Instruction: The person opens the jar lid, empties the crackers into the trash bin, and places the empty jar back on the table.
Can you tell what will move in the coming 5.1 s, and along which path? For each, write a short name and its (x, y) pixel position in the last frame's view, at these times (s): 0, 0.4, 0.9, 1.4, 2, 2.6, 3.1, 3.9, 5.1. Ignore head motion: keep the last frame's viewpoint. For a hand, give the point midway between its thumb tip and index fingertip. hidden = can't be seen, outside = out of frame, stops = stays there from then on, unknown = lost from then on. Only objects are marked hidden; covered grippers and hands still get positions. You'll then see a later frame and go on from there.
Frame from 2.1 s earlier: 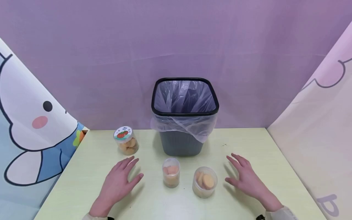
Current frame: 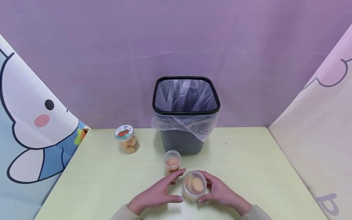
left hand: (183, 184) (188, 182) (190, 183) (190, 183) (191, 183) (191, 181) (190, 182) (189, 186) (191, 189)

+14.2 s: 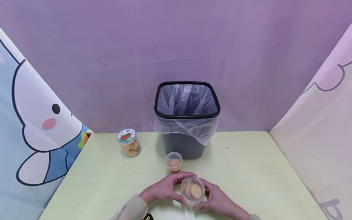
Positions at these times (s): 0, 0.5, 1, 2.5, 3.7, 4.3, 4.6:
clear round jar lid: (193, 189) (192, 188) (192, 187) (186, 180) (148, 156) stops
left hand: (190, 189) (190, 189) (190, 188) (183, 180) (146, 157) stops

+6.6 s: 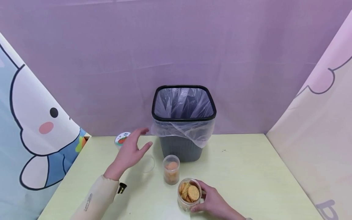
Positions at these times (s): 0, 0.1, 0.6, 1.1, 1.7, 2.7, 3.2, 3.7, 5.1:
wide clear jar of crackers: (189, 195) (189, 195) (189, 195) (189, 195) (189, 195) (209, 172) (224, 151) (232, 132) (220, 91)
left hand: (148, 136) (149, 132) (155, 118) (159, 113) (160, 108) (160, 108) stops
right hand: (188, 195) (189, 195) (189, 195) (189, 195) (189, 195) (209, 170) (225, 150) (231, 132) (221, 92)

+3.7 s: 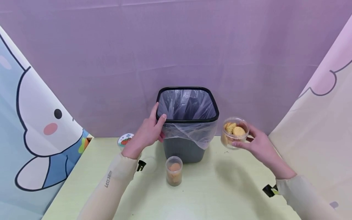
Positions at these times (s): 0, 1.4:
wide clear jar of crackers: (234, 133) (223, 92)
right hand: (233, 133) (223, 94)

